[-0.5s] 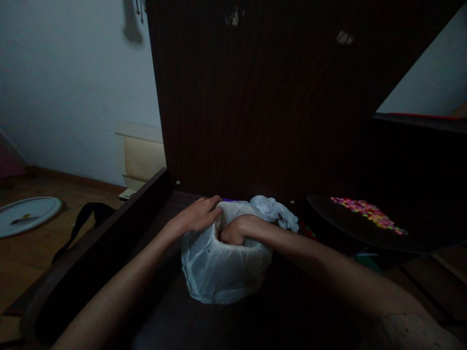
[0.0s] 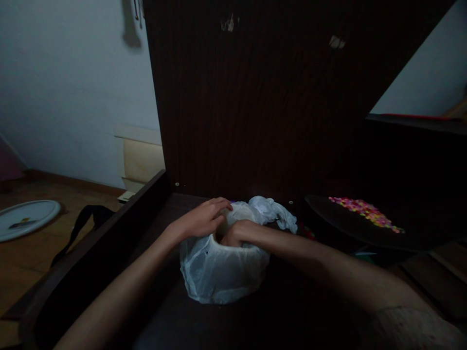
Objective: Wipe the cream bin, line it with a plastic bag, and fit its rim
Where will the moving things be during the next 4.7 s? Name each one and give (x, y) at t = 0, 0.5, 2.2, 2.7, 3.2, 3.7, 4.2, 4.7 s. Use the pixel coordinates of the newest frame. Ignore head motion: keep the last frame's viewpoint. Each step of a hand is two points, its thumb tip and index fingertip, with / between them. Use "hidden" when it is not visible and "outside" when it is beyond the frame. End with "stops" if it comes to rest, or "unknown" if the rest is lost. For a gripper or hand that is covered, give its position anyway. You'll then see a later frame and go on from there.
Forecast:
white plastic liner bag: (225, 256) (226, 255) (228, 257) (227, 256) (232, 257) (232, 257) (233, 253) (231, 241)
left hand: (220, 218)/(233, 213) (218, 216)/(231, 207) (241, 229)/(239, 235) (234, 244)/(234, 241) unknown

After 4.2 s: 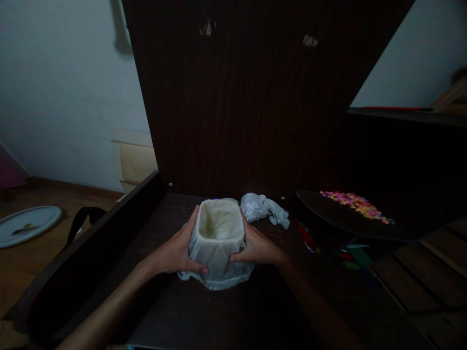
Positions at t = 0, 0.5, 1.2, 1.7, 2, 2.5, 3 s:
white plastic liner bag: (218, 246) (219, 236) stops
left hand: (208, 273)/(196, 206) (192, 251)/(199, 216) (194, 244)/(194, 213) (198, 255)/(193, 214) (194, 241)/(203, 238) (190, 234)/(192, 209) (194, 222)/(202, 213)
right hand: (229, 264)/(234, 207) (248, 250)/(241, 248) (234, 255)/(253, 218) (246, 260)/(238, 252) (245, 252)/(235, 246) (255, 234)/(252, 217) (246, 227)/(238, 232)

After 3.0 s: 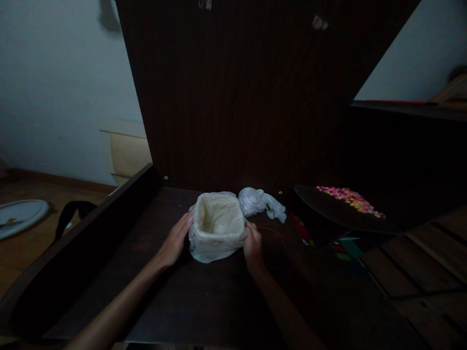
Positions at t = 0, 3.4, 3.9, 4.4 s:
small cream bin: (219, 225) (220, 230) (226, 239) (227, 243)
white plastic liner bag: (217, 228) (220, 232) (226, 241) (227, 244)
left hand: (192, 217)/(200, 207) (202, 202)/(212, 209) (192, 233)/(220, 213) (215, 279)/(227, 224)

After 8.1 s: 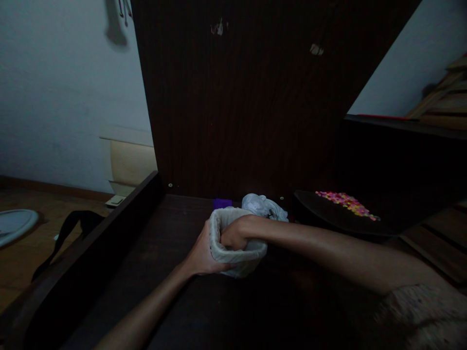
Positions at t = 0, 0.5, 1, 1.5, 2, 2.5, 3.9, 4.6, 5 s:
brown bin rim: (277, 250) (277, 250) (277, 250) (277, 250) (277, 250) (283, 247) (237, 232) (235, 232) (236, 226)

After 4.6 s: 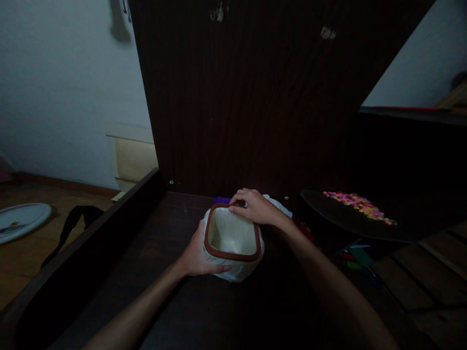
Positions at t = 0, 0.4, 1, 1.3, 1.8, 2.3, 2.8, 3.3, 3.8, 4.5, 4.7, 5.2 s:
left hand: (229, 269)/(215, 213) (229, 269)/(216, 215) (229, 269)/(214, 215) (230, 269)/(216, 216) (230, 268)/(215, 215) (230, 267)/(215, 214) (231, 269)/(217, 216) (228, 272)/(214, 213) (208, 243)/(210, 204) (228, 269)/(215, 208) (228, 263)/(215, 210) (228, 265)/(208, 206)
right hand: (230, 208)/(228, 208) (247, 206)/(240, 198) (254, 225)/(246, 218) (233, 244)/(230, 208) (226, 270)/(217, 211) (225, 267)/(217, 211) (224, 259)/(222, 208) (254, 204)/(238, 191) (247, 218)/(237, 202) (233, 249)/(227, 203) (222, 267)/(207, 206) (216, 259)/(197, 208)

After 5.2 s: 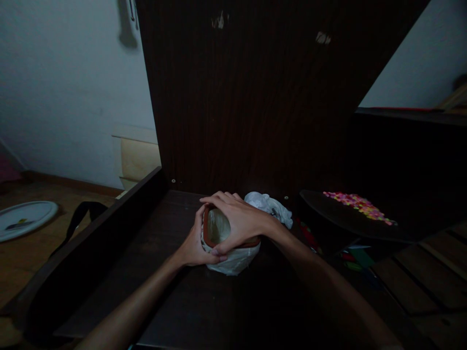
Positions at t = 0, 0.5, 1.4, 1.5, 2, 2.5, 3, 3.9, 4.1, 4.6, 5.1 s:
brown bin rim: (231, 226) (231, 221) (227, 214) (231, 215) (231, 225) stops
left hand: (227, 258)/(208, 202) (226, 259)/(210, 204) (226, 257)/(209, 203) (225, 258)/(208, 203) (225, 258)/(207, 202) (225, 258)/(208, 205) (225, 258)/(208, 206) (225, 261)/(206, 203) (224, 261)/(209, 206) (225, 261)/(210, 209) (199, 247)/(209, 201)
right hand: (215, 252)/(197, 203) (202, 220)/(215, 193) (245, 200)/(241, 198) (253, 206)/(247, 204) (254, 228)/(250, 226) (249, 229)/(247, 230) (246, 227)/(243, 204) (238, 257)/(235, 202) (238, 255)/(235, 202) (240, 238)/(236, 202) (236, 242)/(235, 203)

